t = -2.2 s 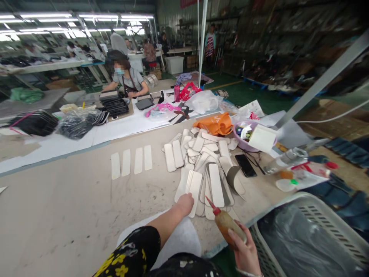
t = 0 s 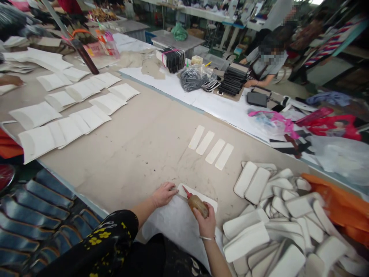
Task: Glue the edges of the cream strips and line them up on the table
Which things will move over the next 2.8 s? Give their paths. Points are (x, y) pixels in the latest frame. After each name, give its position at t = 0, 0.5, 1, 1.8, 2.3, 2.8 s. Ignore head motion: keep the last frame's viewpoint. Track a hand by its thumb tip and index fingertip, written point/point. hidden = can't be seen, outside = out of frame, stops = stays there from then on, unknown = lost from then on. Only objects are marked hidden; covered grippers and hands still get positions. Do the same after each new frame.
glue bottle with red nozzle: (197, 204) (205, 209) (228, 229) (196, 206) (205, 217) (229, 239)
right hand: (196, 209)/(204, 203) (204, 212)/(212, 208) (226, 230)/(235, 230) (195, 209)/(202, 204) (204, 220)/(212, 216) (228, 242)/(237, 239)

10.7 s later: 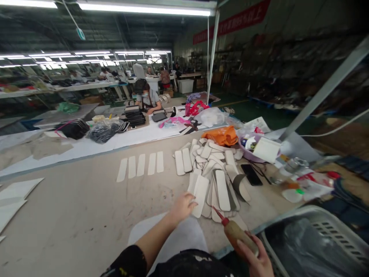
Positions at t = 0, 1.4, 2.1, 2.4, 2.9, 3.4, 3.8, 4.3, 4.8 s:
glue bottle with red nozzle: (238, 236) (246, 254) (178, 220) (156, 220) (151, 221) (175, 208) (175, 209) (152, 222) (168, 214)
cream strip: (200, 195) (188, 197) (155, 213) stops
left hand: (192, 202)/(193, 199) (178, 206)/(180, 207) (133, 229)/(136, 223) (133, 237)/(138, 230) (135, 234)/(139, 232) (135, 234)/(138, 233) (134, 235)/(138, 233) (135, 233)/(138, 234) (134, 233)/(136, 237)
right hand: (239, 243)/(245, 234) (246, 259)/(251, 247) (176, 224)/(182, 214) (155, 225)/(161, 214) (151, 226)/(154, 215) (173, 212)/(179, 204) (172, 212)/(179, 204) (152, 227)/(154, 217) (168, 218)/(171, 210)

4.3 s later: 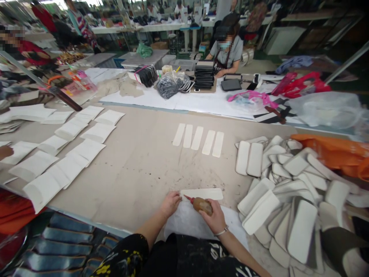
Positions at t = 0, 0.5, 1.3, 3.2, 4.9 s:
glue bottle with red nozzle: (202, 205) (220, 210) (211, 207) hidden hidden
cream strip: (202, 194) (201, 194) (201, 193) (165, 133) (170, 132)
left hand: (181, 199)/(182, 200) (180, 198)/(181, 202) (181, 198)/(181, 200) (160, 142)/(161, 143) (252, 223)/(255, 221)
right hand: (201, 211)/(205, 202) (220, 214)/(224, 207) (212, 212)/(216, 203) unknown

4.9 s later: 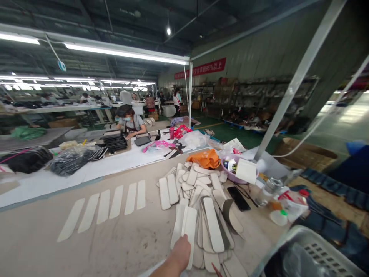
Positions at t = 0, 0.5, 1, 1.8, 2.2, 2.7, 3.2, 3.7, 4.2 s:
glue bottle with red nozzle: hidden hidden hidden outside outside (153, 273) outside outside outside
cream strip: (189, 231) (189, 230) (147, 263) outside stops
left hand: (186, 255)/(191, 249) (186, 252)/(188, 250) outside outside outside outside outside outside outside

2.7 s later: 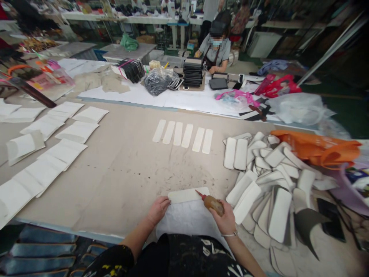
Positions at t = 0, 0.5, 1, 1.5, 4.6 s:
glue bottle with red nozzle: (213, 204) (206, 206) (190, 205) (210, 209) hidden
cream strip: (189, 195) (190, 195) (190, 194) (189, 194) (117, 113)
left hand: (169, 203)/(172, 203) (169, 204)/(171, 204) (169, 204)/(172, 204) (170, 203)/(172, 205) (118, 117)/(118, 117)
right hand: (211, 207)/(218, 200) (205, 211)/(211, 202) (190, 211)/(193, 201) (210, 213)/(214, 205) unknown

